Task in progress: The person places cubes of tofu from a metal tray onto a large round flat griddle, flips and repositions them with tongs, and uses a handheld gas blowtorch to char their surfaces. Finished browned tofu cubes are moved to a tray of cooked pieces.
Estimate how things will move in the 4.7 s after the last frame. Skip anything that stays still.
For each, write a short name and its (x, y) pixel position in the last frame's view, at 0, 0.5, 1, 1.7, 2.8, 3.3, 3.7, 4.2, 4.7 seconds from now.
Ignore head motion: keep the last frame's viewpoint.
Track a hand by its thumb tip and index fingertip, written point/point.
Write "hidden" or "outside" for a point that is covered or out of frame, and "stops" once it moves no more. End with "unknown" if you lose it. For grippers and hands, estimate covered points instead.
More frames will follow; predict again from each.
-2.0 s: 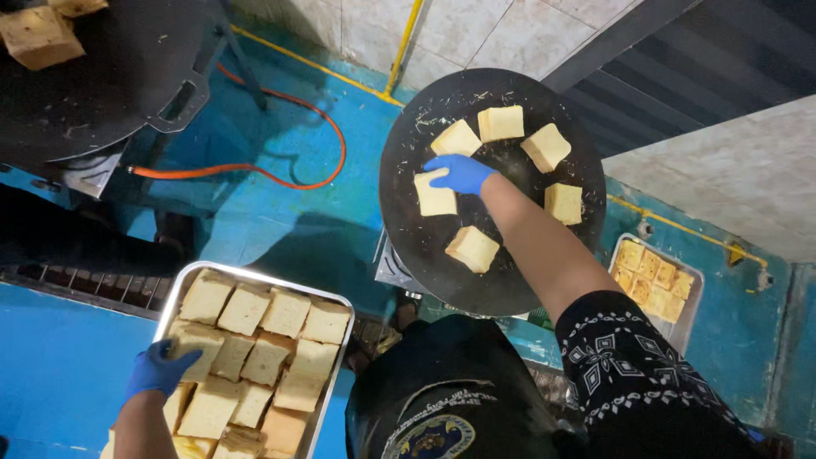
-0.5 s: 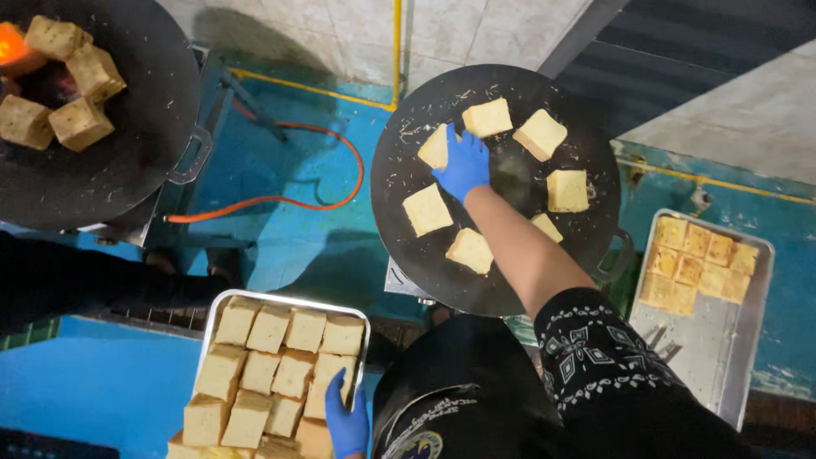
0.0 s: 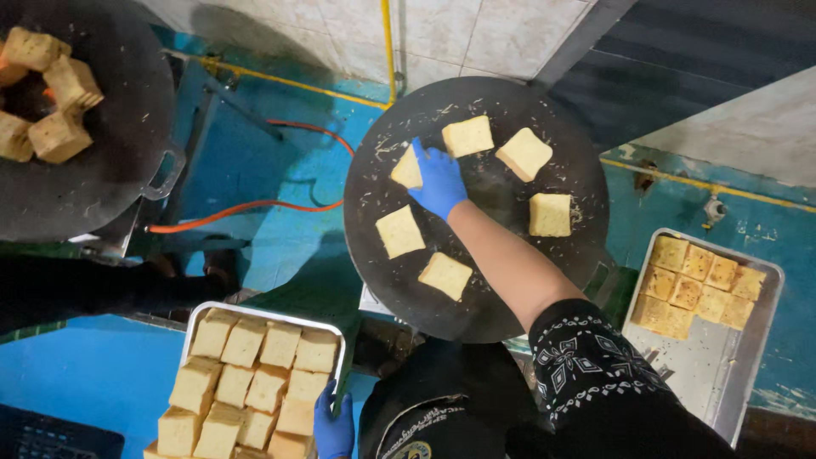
metal tongs: (658, 367) (658, 367) (658, 367) (658, 367) (658, 367) (700, 400) (590, 349) (499, 325) (486, 321)
left hand: (348, 393)/(332, 380) (354, 389)/(341, 379) (370, 341)/(374, 352) (373, 361)/(367, 363) (420, 447)/(397, 421) (470, 414)/(448, 386) (474, 382)/(456, 364) (434, 293)/(418, 274) (439, 268)/(436, 247)
right hand: (407, 189)/(415, 135) (451, 161)/(486, 109) (429, 323)/(424, 309) (543, 422)/(549, 415) (620, 395)/(651, 407) (670, 404)/(672, 405) (596, 395)/(590, 384) (513, 362)/(507, 361) (505, 356)/(498, 351)

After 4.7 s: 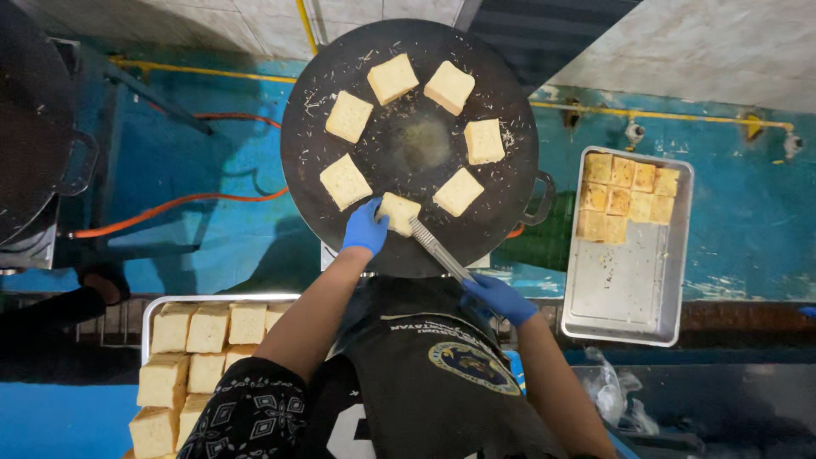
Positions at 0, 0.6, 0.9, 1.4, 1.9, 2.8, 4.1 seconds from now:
metal tongs: (442, 254) (451, 249) (448, 229) (499, 258) (501, 249) (481, 237) (534, 173)
tofu cube: (458, 191) (458, 191) (458, 191) (458, 191) (463, 191) (460, 194) (475, 182)
left hand: (388, 213)/(382, 194) (390, 222)/(385, 195) (369, 229)/(375, 199) (387, 234)/(378, 204) (448, 217)/(449, 189) (427, 194)/(431, 169) (465, 157)/(457, 136)
right hand: (465, 281)/(460, 281) (470, 277)/(474, 257) (499, 250)/(479, 220) (510, 300)/(518, 274) (520, 265)/(511, 273) (527, 269)/(522, 240) (567, 193)/(560, 198)

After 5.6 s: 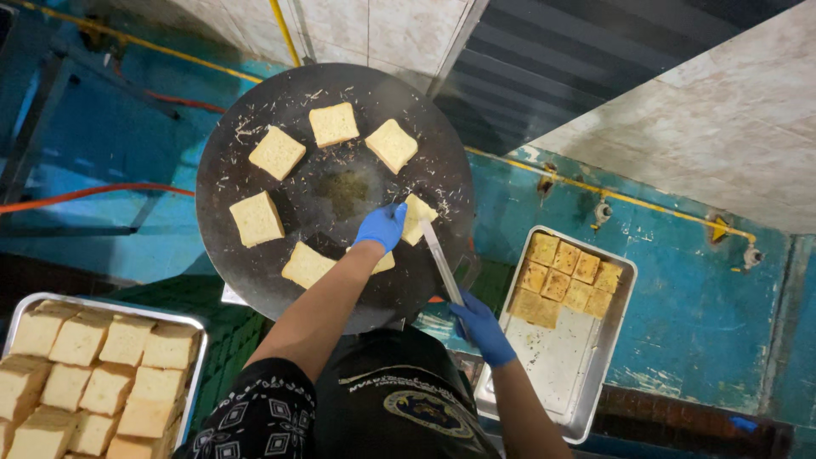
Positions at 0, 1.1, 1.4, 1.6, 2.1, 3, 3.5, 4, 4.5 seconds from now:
metal tongs: (441, 265) (449, 177) (446, 169) (453, 153) (441, 180) (393, 189) (373, 176) (373, 155) (355, 166)
tofu cube: (333, 125) (333, 125) (333, 125) (333, 125) (333, 125) (333, 125) (333, 125) (339, 109) (326, 124)
tofu cube: (391, 145) (391, 141) (388, 135) (402, 115) (393, 142) stops
left hand: (405, 204)/(401, 206) (395, 313)/(399, 301) (396, 309)/(399, 298) (398, 310)/(402, 299) (401, 314)/(405, 303) (332, 317)/(341, 306) (298, 319)/(308, 307) (303, 321)/(312, 308) (296, 329)/(305, 315)
right hand: (455, 306)/(453, 290) (461, 192)/(456, 195) (460, 190)/(455, 184) (471, 187)/(475, 161) (484, 206)/(469, 174) (400, 226)/(410, 215) (381, 194)/(378, 207) (378, 190)/(389, 175) (398, 213)/(384, 179)

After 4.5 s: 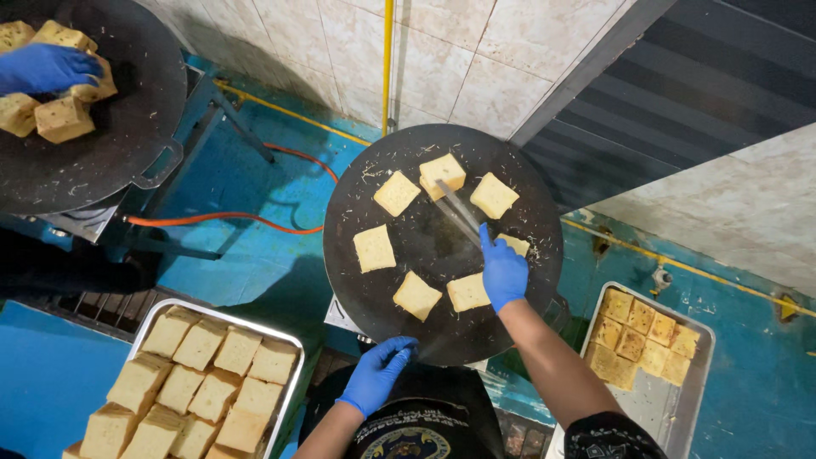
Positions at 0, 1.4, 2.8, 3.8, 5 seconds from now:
metal tongs: (460, 213) (442, 206) (430, 232) (438, 238) (427, 256)
left hand: (408, 354)/(414, 343) (410, 341)/(414, 329) (370, 312)/(380, 306) (364, 244)/(355, 235) (373, 268)/(358, 249)
right hand: (496, 257)/(486, 226) (461, 234)/(460, 231) (445, 265)/(442, 267) (469, 244)/(472, 250) (482, 266)/(457, 245)

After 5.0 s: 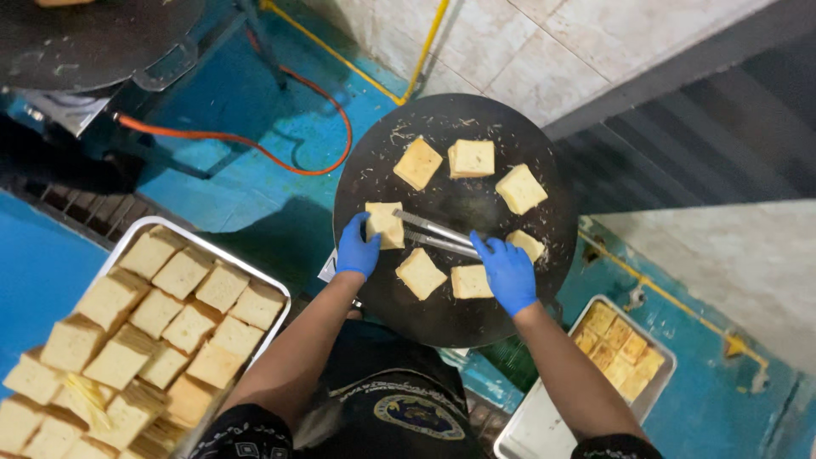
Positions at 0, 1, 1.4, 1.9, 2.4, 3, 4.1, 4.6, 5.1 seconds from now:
metal tongs: (437, 235) (490, 457) (512, 445) (550, 415) stops
gas blowtorch with red head and blue canister: hidden hidden outside outside outside outside (536, 449) (526, 410) (495, 373)
left hand: (379, 234)/(368, 211) (365, 242)/(375, 205) (379, 293)/(388, 270) (444, 433)/(443, 428) outside outside outside outside/(547, 393) (468, 374)/(473, 333)
right hand: (493, 260)/(474, 233) outside (494, 457)/outside outside outside outside outside (523, 449)/(558, 426) (470, 400)/(518, 359)

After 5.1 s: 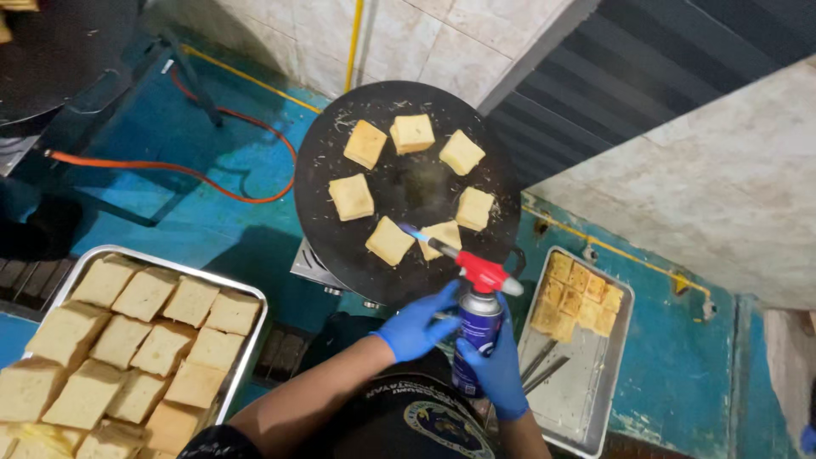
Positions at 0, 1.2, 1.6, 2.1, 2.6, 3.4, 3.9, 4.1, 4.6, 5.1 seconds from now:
gas blowtorch with red head and blue canister: (477, 325) (463, 307) (461, 317) (464, 315) (468, 316) (461, 331) (465, 319) (451, 332) (454, 316) (435, 293)
left hand: (451, 323)/(447, 286) (308, 327)/(299, 328) (303, 329)/(298, 328) (308, 329)/(300, 331) (306, 335)/(297, 335) (306, 332)/(298, 332) (298, 334)/(295, 334) (293, 329)/(290, 329) (297, 326)/(290, 334) (329, 306)/(334, 309)
right hand: (458, 342)/(493, 294) (441, 324)/(475, 270) (442, 333)/(476, 279) (445, 333)/(482, 277) (451, 335)/(489, 283) (448, 350)/(485, 299) (452, 335)/(488, 293) (442, 346)/(475, 305) (446, 332)/(480, 293) (425, 313)/(462, 262)

